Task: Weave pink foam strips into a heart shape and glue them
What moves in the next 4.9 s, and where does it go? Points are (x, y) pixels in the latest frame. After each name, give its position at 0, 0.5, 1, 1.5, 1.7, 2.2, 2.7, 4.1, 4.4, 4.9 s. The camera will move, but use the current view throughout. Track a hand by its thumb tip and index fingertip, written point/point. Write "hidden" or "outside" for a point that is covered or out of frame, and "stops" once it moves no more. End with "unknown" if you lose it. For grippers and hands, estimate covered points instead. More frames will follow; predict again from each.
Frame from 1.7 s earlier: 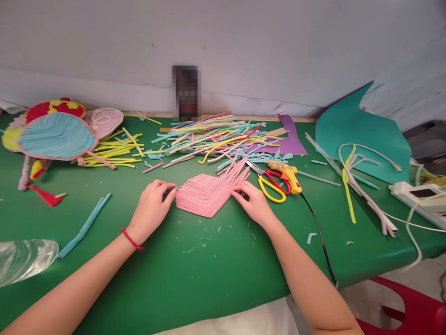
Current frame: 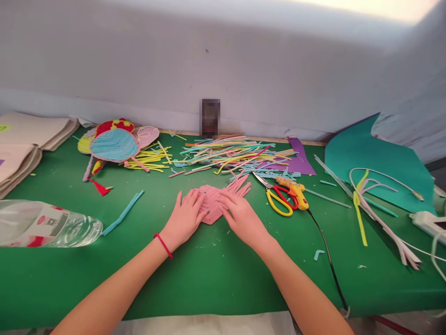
long pink strip: hidden hidden hidden hidden hidden hidden hidden hidden (197, 162) (246, 193)
left hand: (205, 211)/(205, 196) (194, 219)/(190, 189) (192, 216)/(189, 190) (178, 207)/(181, 208) (179, 208)/(181, 209) (187, 209)/(188, 201) (195, 204)/(201, 199) (204, 129)/(196, 142) (188, 171)/(181, 180) (200, 214)/(201, 216)
right hand: (224, 206)/(214, 201) (217, 211)/(215, 190) (215, 213)/(214, 193) (215, 213)/(214, 196) (216, 211)/(214, 195) (234, 194)/(236, 180) (229, 202)/(231, 186) (229, 199)/(233, 184) (229, 198)/(232, 185) (233, 200)/(219, 190)

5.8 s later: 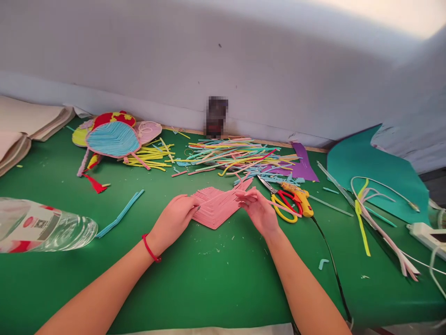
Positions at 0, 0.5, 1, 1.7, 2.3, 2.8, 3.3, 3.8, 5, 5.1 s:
long pink strip: (242, 195) (243, 195) (243, 197) (241, 198) (228, 214) (227, 202) (217, 204) (220, 218) (217, 228) (217, 228)
left hand: (197, 207)/(200, 209) (187, 199)/(188, 196) (192, 201)/(192, 196) (192, 200)/(192, 195) (202, 202)/(207, 207) (203, 205)/(204, 205) (203, 204)/(205, 205) (210, 215)/(212, 215) (216, 242)/(208, 214) (215, 241)/(206, 214)
right hand: (256, 192)/(245, 197) (249, 189)/(242, 198) (245, 191)/(238, 199) (242, 192)/(236, 200) (234, 210)/(217, 223) (240, 201)/(233, 203) (234, 205)/(224, 218) (224, 220)/(222, 224) (217, 226)/(218, 235) (217, 227)/(218, 235)

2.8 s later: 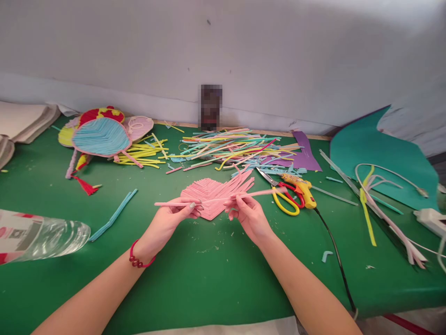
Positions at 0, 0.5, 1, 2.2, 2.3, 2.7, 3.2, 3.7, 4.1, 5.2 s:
long pink strip: (223, 199) (212, 202) (217, 216) (214, 225) (214, 226) (215, 226) (215, 226) (215, 225) (214, 225) (214, 221)
left hand: (197, 204)/(200, 203) (197, 203)/(200, 203) (205, 213)/(208, 213) (214, 240)/(205, 212) (213, 239)/(203, 211) (209, 237)/(199, 211) (208, 235)/(197, 208) (207, 236)/(199, 209) stops
right hand: (237, 197)/(230, 199) (230, 201)/(221, 216) (221, 218)/(218, 222) (214, 224)/(217, 232) (214, 224)/(217, 233) (215, 225)/(217, 231) (215, 225)/(217, 232) (215, 225)/(217, 231) (215, 225)/(216, 231) (215, 223)/(215, 224)

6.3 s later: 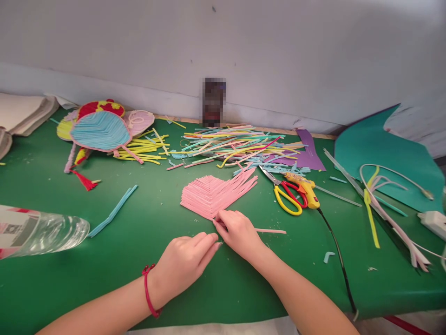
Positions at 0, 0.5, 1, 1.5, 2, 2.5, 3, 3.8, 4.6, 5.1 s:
left hand: (214, 244)/(214, 245) (207, 236)/(193, 210) (206, 236)/(195, 209) (206, 238)/(203, 211) stops
right hand: (218, 220)/(219, 227) (218, 220)/(219, 227) (218, 221)/(219, 227) (217, 220)/(216, 222) (218, 219)/(213, 221) (219, 218)/(213, 220) (212, 218)/(209, 217) (232, 205)/(232, 203) (239, 204)/(244, 204) (239, 200)/(242, 203)

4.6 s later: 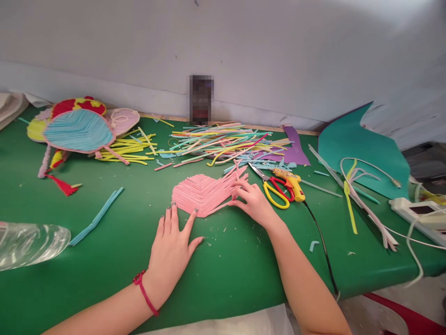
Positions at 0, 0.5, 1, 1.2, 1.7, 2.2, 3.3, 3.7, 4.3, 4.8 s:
yellow hot glue gun: (291, 181) (291, 181) (291, 181) (291, 181) (291, 181) (291, 181) (294, 179) (305, 166) (255, 171) (251, 171)
left hand: (198, 236)/(194, 211) (198, 236)/(195, 210) (198, 236)/(194, 210) (199, 236)/(194, 210) (199, 236)/(194, 210) (198, 236)/(194, 210) (186, 213)/(176, 196) (169, 193)/(172, 190) (174, 180)/(178, 180) (183, 196)/(175, 190)
right hand: (229, 201)/(234, 201) (230, 197)/(232, 200) (218, 207)/(217, 208) (213, 211)/(212, 212) (213, 211)/(213, 211) (212, 211)/(213, 212) (294, 179)/(295, 186) (307, 172)/(306, 177) (259, 178)/(257, 175) (255, 177)/(253, 178)

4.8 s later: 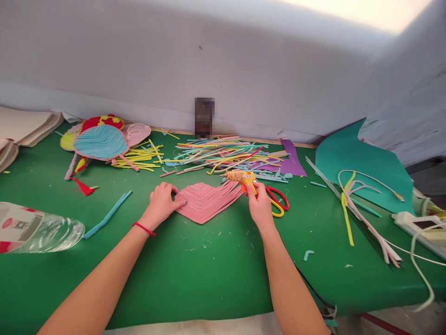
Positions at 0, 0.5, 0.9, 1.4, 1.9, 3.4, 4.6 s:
pink woven heart: (203, 200) (208, 202) (209, 205) (207, 191) (194, 181) (192, 181) (189, 180)
yellow hot glue gun: (244, 179) (256, 174) (278, 173) (283, 174) (226, 191) (217, 196) (232, 193)
left hand: (184, 200)/(177, 195) (193, 205)/(192, 188) (195, 206)/(192, 204) (195, 196)/(194, 190) (184, 187)/(192, 179) (185, 190)/(191, 184) (185, 190)/(193, 176)
right hand: (249, 184)/(249, 186) (261, 182)/(259, 183) (279, 182)/(275, 184) (284, 183)/(280, 185) (221, 205)/(238, 193) (219, 207)/(230, 203) (229, 203)/(243, 201)

